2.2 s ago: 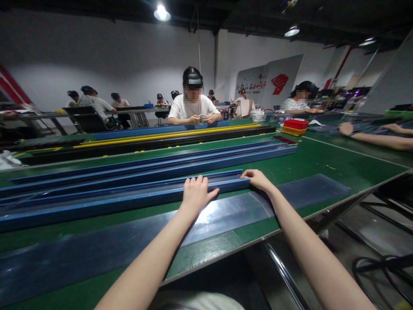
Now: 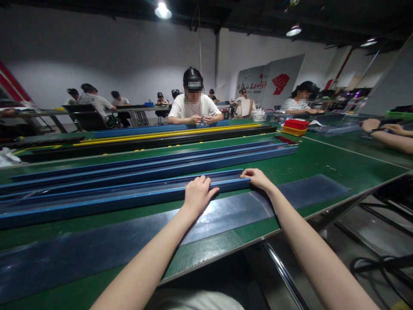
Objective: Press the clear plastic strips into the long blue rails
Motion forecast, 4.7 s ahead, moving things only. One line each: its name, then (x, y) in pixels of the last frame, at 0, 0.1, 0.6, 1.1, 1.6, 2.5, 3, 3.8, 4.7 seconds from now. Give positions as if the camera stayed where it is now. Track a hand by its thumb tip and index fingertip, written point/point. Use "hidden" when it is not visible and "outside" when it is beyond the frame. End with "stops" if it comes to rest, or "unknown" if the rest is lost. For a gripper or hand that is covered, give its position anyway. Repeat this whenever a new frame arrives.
long clear plastic strip: (143, 187) (143, 187) (143, 187) (143, 188) (143, 187) (142, 188) (139, 188) (119, 192) (117, 192)
left hand: (217, 189)/(209, 187) (217, 189)/(209, 187) (217, 188)/(209, 187) (217, 188)/(208, 187) (218, 189)/(209, 189) (217, 189)/(210, 187) (215, 189)/(208, 187) (192, 193)/(187, 191) (192, 194)/(184, 191)
right hand: (241, 176)/(242, 179) (241, 176)/(242, 179) (241, 177)/(242, 179) (241, 177)/(242, 179) (241, 176)/(242, 178) (242, 173)/(242, 177) (247, 169)/(245, 172) (206, 177)/(212, 183) (206, 187)/(215, 187)

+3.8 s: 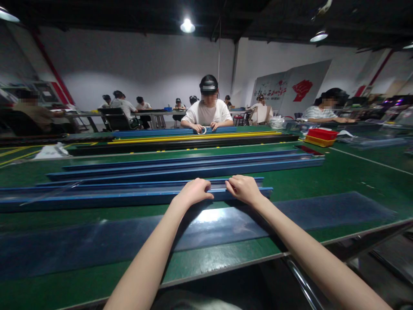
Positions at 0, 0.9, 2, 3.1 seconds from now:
right hand: (227, 182)/(231, 189) (226, 193)/(234, 193) (228, 192)/(239, 192) (228, 193)/(241, 191)

